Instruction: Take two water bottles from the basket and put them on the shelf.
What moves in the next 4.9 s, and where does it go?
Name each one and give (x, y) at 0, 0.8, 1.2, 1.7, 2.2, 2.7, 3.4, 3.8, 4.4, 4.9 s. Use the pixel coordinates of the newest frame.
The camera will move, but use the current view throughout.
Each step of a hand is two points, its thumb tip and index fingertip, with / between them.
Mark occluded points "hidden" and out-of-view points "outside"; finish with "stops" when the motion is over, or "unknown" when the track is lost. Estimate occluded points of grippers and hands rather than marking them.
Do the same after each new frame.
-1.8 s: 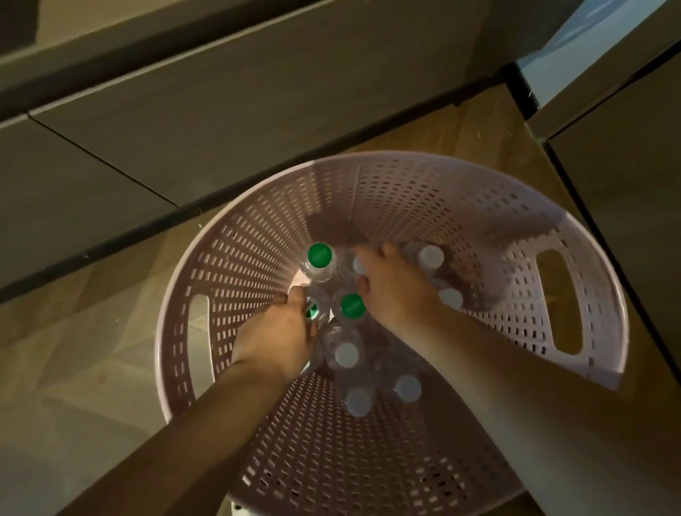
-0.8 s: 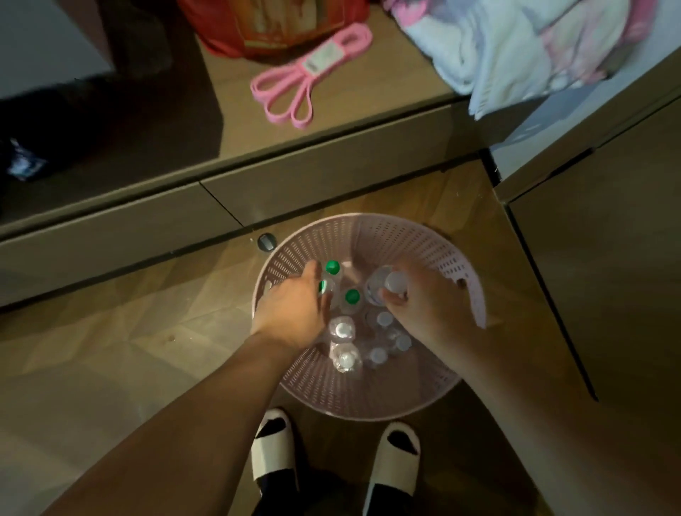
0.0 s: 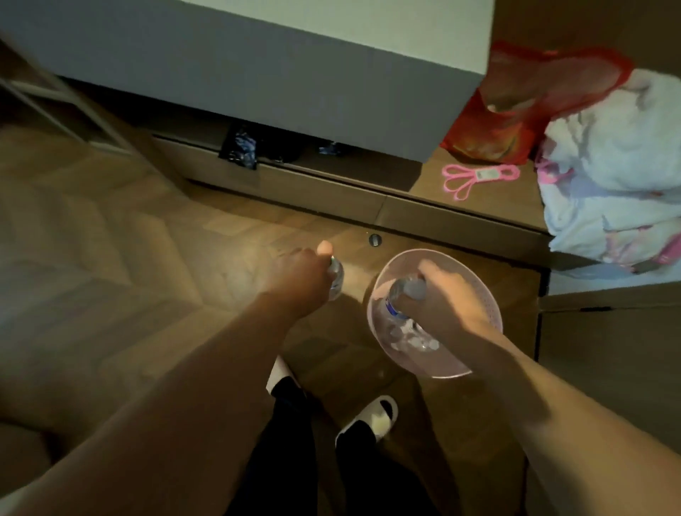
water bottle with white-and-green cap: (334, 278) (3, 159) outside outside outside outside outside outside outside outside
water bottle with blue label: (402, 298) (65, 142) outside outside outside outside outside outside outside outside
left hand: (333, 265)/(325, 257) (1, 152)/outside outside outside outside outside outside outside outside outside
right hand: (369, 307)/(378, 298) (69, 145)/(83, 125) outside outside outside outside outside outside outside outside

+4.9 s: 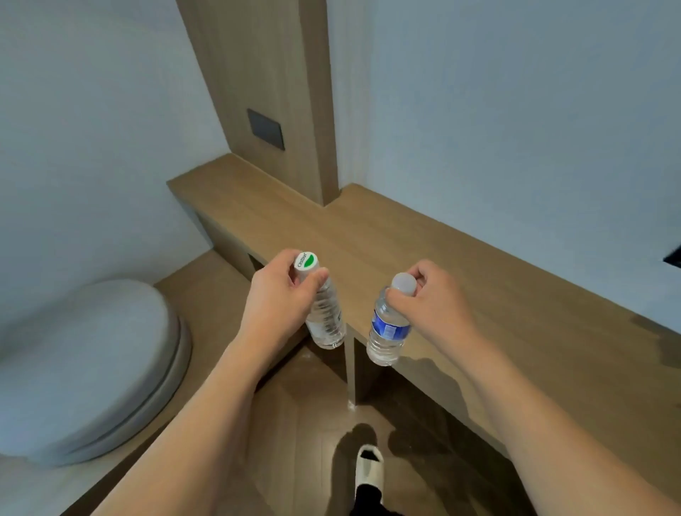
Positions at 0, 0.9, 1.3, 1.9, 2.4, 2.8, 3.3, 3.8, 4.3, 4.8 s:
water bottle with white-and-green cap: (321, 305) (345, 209) (366, 202) (374, 179) (373, 183) (369, 181) (367, 183) (351, 173) stops
water bottle with blue label: (390, 322) (358, 182) (368, 172) (372, 162) stops
left hand: (324, 269)/(314, 263) (324, 136)/(320, 135) (350, 133)/(344, 130) (353, 127)/(354, 125) (355, 135)/(356, 130) (352, 136)/(355, 128) (354, 139)/(356, 127) (368, 128)/(365, 115) (410, 164)/(415, 148) (530, 261)/(548, 244)
right hand: (387, 291)/(404, 287) (357, 154)/(366, 153) (366, 146)/(374, 144) (372, 143)/(375, 141) (371, 140)/(374, 139) (368, 137)/(372, 138) (365, 137)/(374, 134) (391, 136)/(402, 125) (437, 174)/(455, 160) (559, 312)/(608, 305)

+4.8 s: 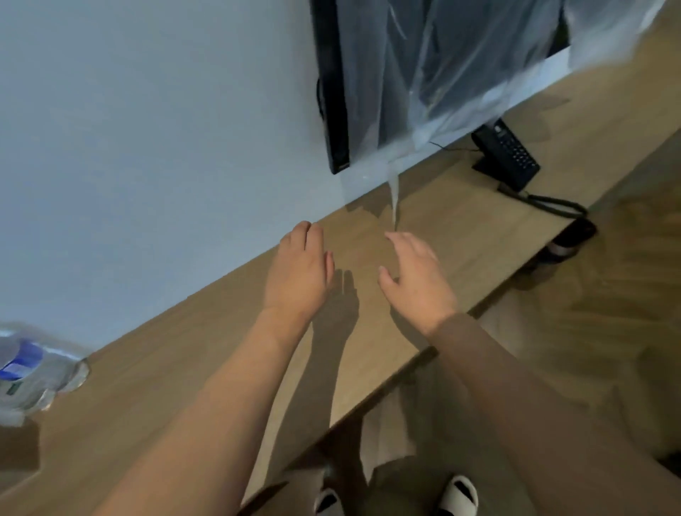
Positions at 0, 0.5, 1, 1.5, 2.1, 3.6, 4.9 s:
left hand: (324, 257)/(314, 234) (672, 222)/(654, 201) outside outside outside outside outside
right hand: (384, 266)/(389, 230) outside outside outside outside outside outside

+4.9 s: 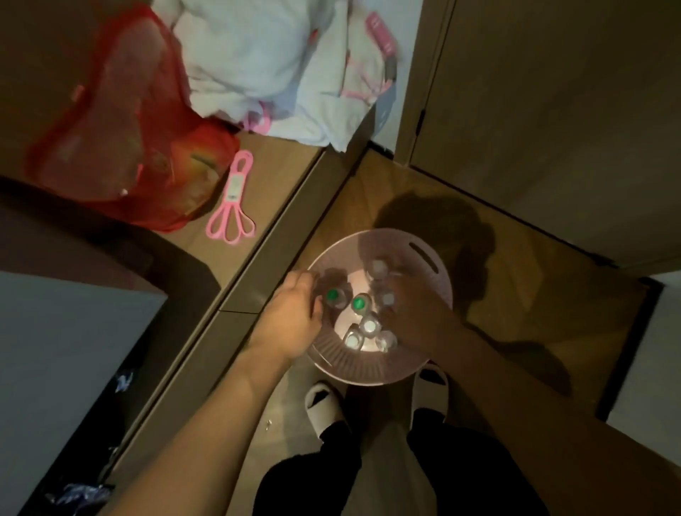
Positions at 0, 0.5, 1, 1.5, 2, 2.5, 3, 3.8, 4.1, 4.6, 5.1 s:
water bottle with green cap: (336, 297) (344, 300) (337, 289) (263, 262) (66, 368) outside hidden hidden hidden hidden hidden
water bottle with green cap: (361, 304) (354, 310) (355, 297) (360, 253) (155, 352) outside hidden hidden hidden hidden hidden
left hand: (319, 301)/(319, 280) (340, 304)/(342, 288) (333, 294)/(336, 280) (263, 257)/(243, 238) (53, 334)/(32, 296) outside unknown
right hand: (380, 307)/(379, 287) (354, 311)/(356, 297) (353, 294)/(358, 283) (341, 246)/(362, 211) (134, 338)/(170, 304) outside unknown

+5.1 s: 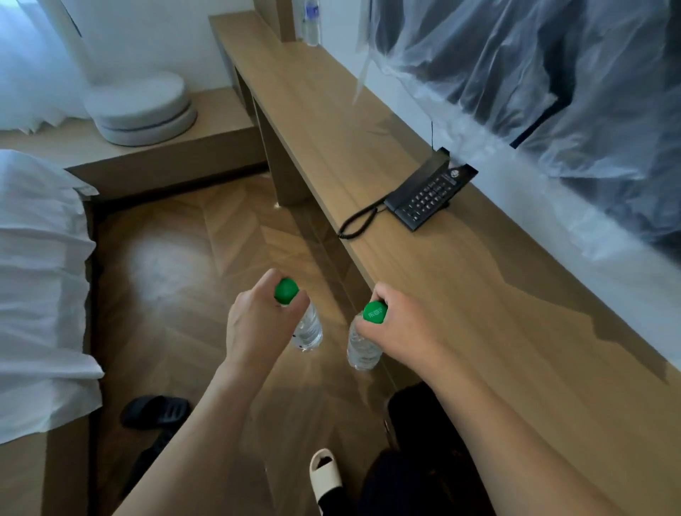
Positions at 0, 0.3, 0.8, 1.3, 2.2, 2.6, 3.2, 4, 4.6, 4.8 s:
water bottle with green cap: (303, 319) (272, 207) (220, 104) (197, 33) outside outside outside outside outside outside
water bottle with green cap: (365, 339) (329, 254) (281, 160) (250, 96) (244, 44) (279, 42) (306, 36) (325, 36) stops
left hand: (300, 291)/(294, 293) (270, 195)/(264, 196) (221, 102)/(216, 102) (204, 38)/(200, 35) outside outside outside outside (293, 1)/outside outside
right hand: (356, 324)/(379, 317) (315, 217)/(329, 213) (262, 115)/(276, 113) (231, 52)/(241, 51) (231, 5)/(238, 5) (269, 4)/(273, 2) outside (317, 0)/(323, 2) outside outside

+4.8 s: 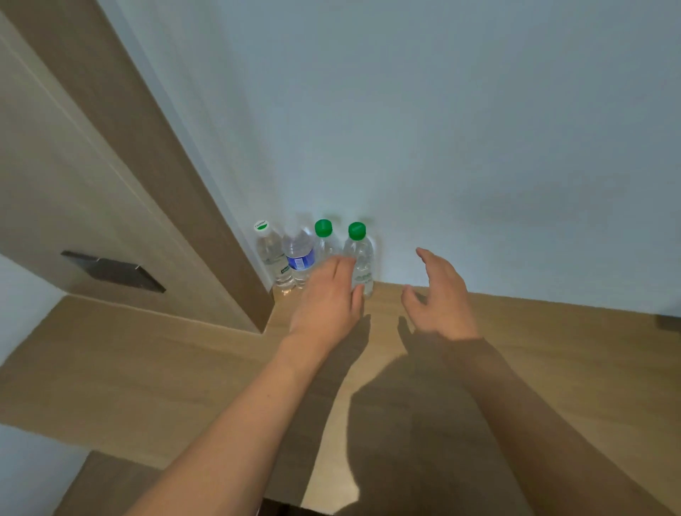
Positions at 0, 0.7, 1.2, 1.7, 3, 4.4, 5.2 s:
left hand: (358, 283)/(351, 260) outside unknown
right hand: (406, 286)/(418, 249) outside unknown

